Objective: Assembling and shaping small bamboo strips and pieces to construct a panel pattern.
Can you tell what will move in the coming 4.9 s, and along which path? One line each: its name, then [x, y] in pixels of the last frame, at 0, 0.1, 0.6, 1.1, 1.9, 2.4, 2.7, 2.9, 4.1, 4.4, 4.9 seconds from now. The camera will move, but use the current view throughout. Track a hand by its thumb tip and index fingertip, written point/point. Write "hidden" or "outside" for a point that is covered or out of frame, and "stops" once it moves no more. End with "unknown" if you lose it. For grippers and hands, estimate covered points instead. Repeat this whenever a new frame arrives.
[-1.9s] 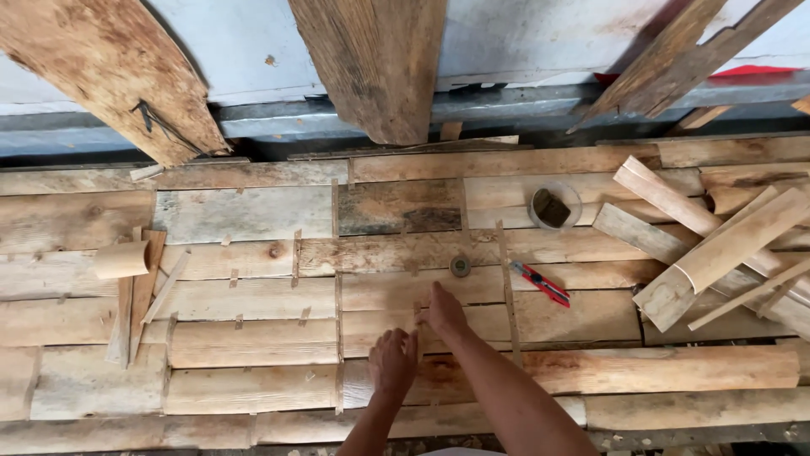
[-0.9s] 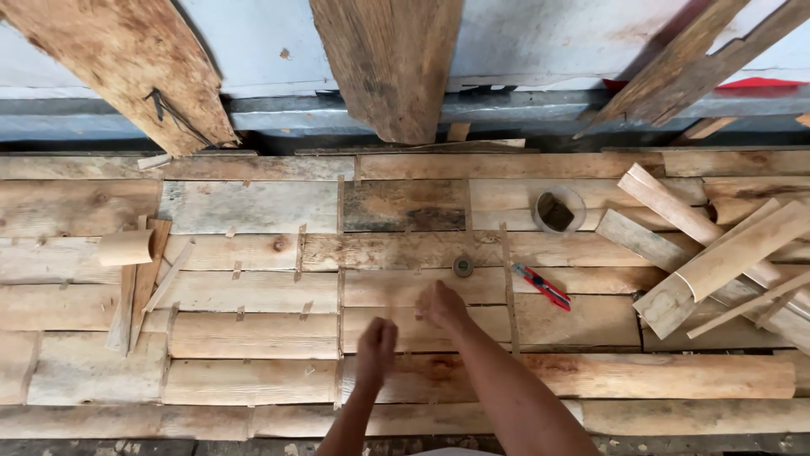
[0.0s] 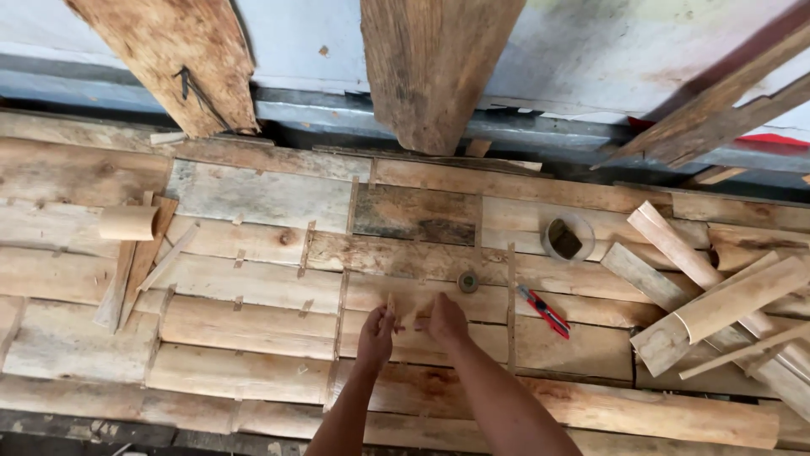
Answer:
right hand: [414, 325]/[437, 302] [413, 326]/[435, 307] [412, 317]/[435, 305] [416, 315]/[438, 307] [419, 325]/[439, 301] [422, 319]/[435, 302] [416, 319]/[436, 305] [419, 318]/[435, 307] [419, 278]/[432, 270] [415, 280]/[427, 279] [414, 284]/[432, 272]

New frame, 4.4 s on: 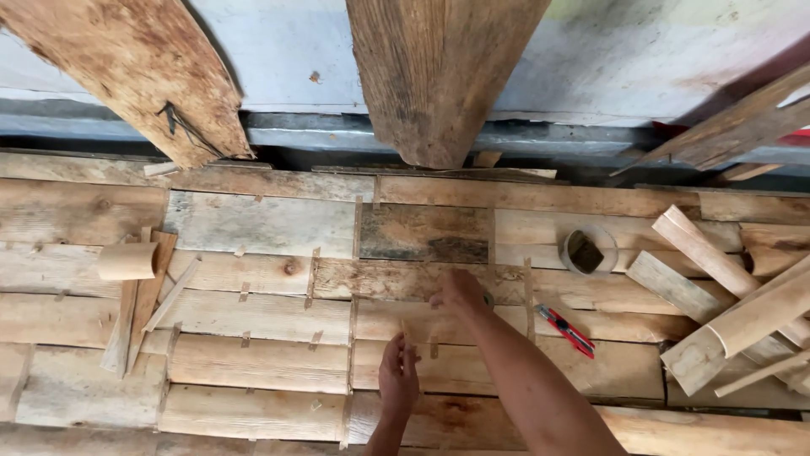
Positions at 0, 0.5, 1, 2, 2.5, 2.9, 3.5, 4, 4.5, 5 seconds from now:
strip of brown paper tape: [406, 333] [407, 336] [409, 339] [409, 336] [411, 338] [407, 337] [409, 336] [425, 378] [514, 403] [416, 366]
left hand: [410, 347]/[404, 335] [410, 349]/[405, 336] [412, 351]/[407, 336] [412, 351]/[405, 332] [413, 350]/[407, 331] [410, 353]/[407, 339] [413, 351]/[404, 331] [410, 358]/[418, 363] [509, 425]/[509, 423] [416, 384]/[413, 384]
right hand: [431, 307]/[443, 304] [430, 310]/[448, 296] [436, 310]/[450, 284] [432, 313]/[446, 288] [424, 261]/[447, 277] [422, 260]/[445, 281] [430, 267]/[441, 272] [450, 317]/[451, 327] [509, 412]/[504, 417] [460, 402]/[458, 393]

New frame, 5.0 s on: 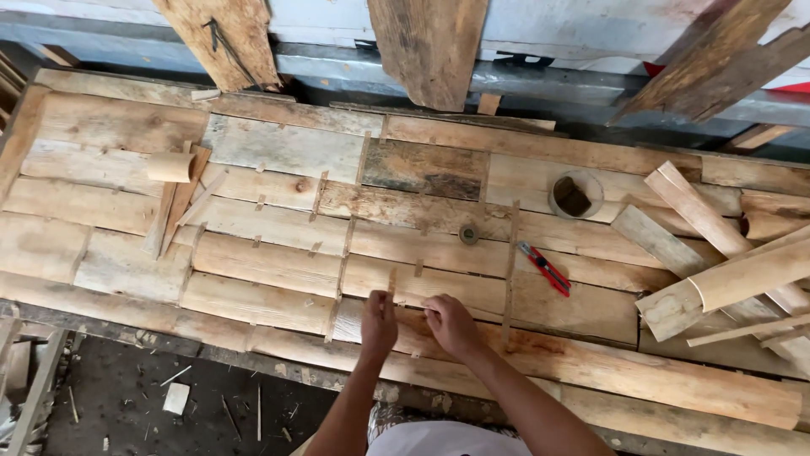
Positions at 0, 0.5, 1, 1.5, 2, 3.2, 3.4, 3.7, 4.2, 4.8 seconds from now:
strip of brown paper tape: [392, 281] [389, 272] [387, 273] [385, 275] [386, 275] [385, 273] [419, 294] [484, 306] [534, 298] [581, 216]
left hand: [389, 296]/[388, 297] [385, 282]/[383, 282] [381, 287]/[385, 280] [379, 286]/[381, 275] [380, 288]/[383, 276] [381, 287]/[382, 291] [418, 303]/[418, 304] [480, 317]/[482, 318] [524, 309]/[520, 314] [566, 231]/[560, 242]
right hand: [426, 313]/[425, 307] [419, 297]/[414, 289] [408, 308]/[409, 301] [402, 304]/[407, 301] [402, 296]/[413, 290] [441, 302]/[441, 306] [461, 305]/[459, 311] [489, 310]/[486, 309] [536, 293]/[538, 296] [585, 210]/[589, 214]

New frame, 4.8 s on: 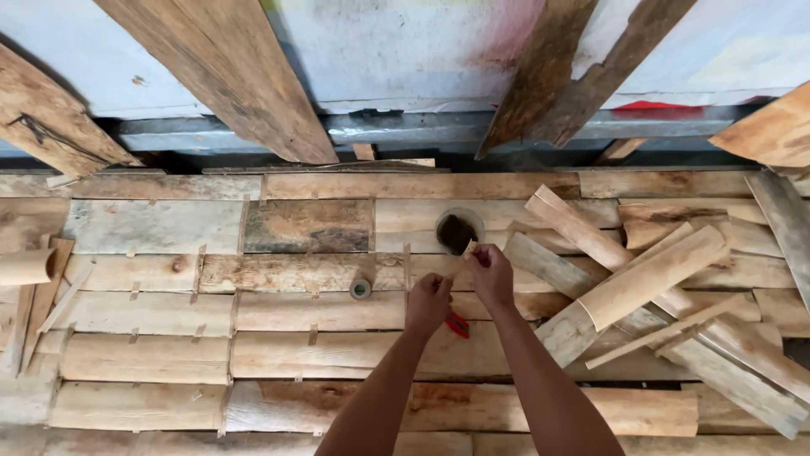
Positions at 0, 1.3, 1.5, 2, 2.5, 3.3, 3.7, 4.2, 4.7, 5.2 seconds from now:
strip of brown paper tape: [463, 260] [429, 299] [438, 328] [410, 373] [319, 402] [298, 398] [316, 388] [298, 387] stops
left hand: [450, 277]/[448, 288] [433, 306]/[435, 319] [438, 328]/[438, 343] [392, 388]/[393, 399] [297, 424]/[299, 436] [290, 418]/[293, 435] [306, 409]/[310, 423] [293, 410]/[297, 424] [289, 411]/[293, 419] [281, 408]/[271, 420]
right hand: [466, 253]/[472, 255] [466, 276]/[467, 304] [454, 319]/[442, 333] [435, 340]/[434, 341] [343, 365]/[345, 363] [306, 364]/[308, 356] [327, 355]/[330, 346] [301, 355]/[305, 347] stops

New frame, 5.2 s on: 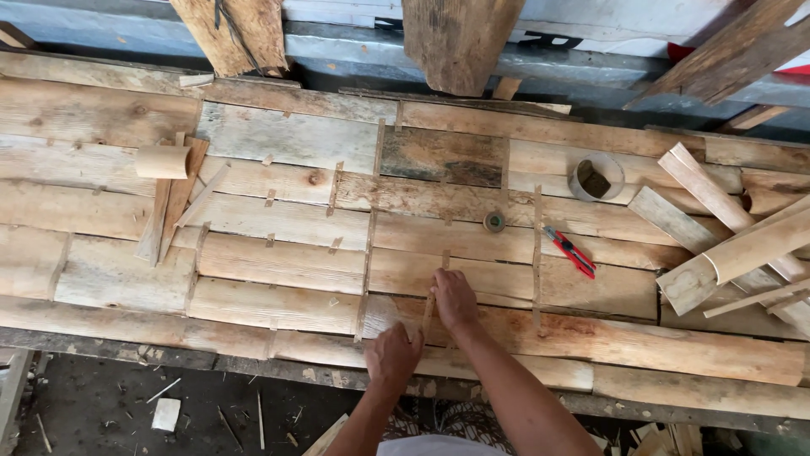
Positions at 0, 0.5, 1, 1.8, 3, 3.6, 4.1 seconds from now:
left hand: [419, 331]/[404, 342] [410, 309]/[415, 276] stops
right hand: [433, 288]/[437, 282] [438, 277]/[440, 268] [428, 283]/[447, 284] [428, 297]/[448, 281] [427, 290]/[448, 279] [429, 281]/[447, 279] [428, 303]/[449, 266]

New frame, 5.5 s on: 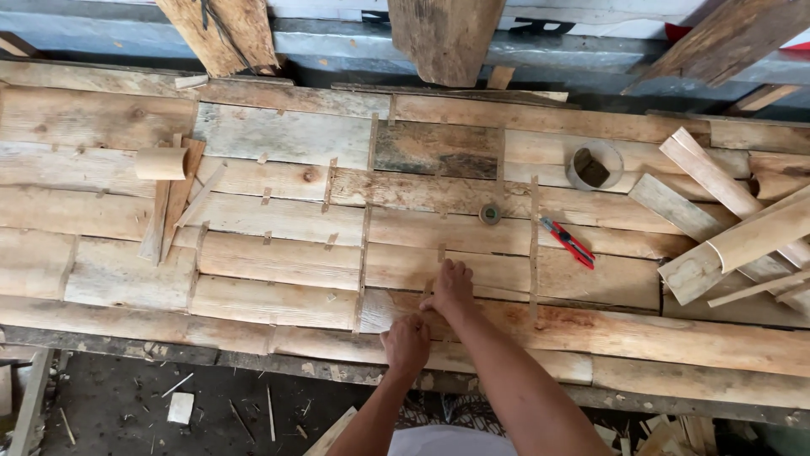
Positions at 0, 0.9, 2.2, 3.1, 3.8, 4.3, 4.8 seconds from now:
strip of brown paper tape: [424, 308] [424, 302] hidden hidden hidden hidden [400, 302]
left hand: [424, 324]/[423, 324] [408, 316]/[408, 306] [408, 319]/[409, 310] [411, 314]/[410, 306] [410, 313]/[409, 305] [411, 313]/[411, 295] [404, 309]/[406, 314]
right hand: [421, 309]/[447, 266] [434, 301]/[444, 281] [421, 330]/[427, 287] [418, 326]/[428, 289] [421, 343]/[421, 300] [424, 340]/[421, 302] [448, 312]/[452, 316]

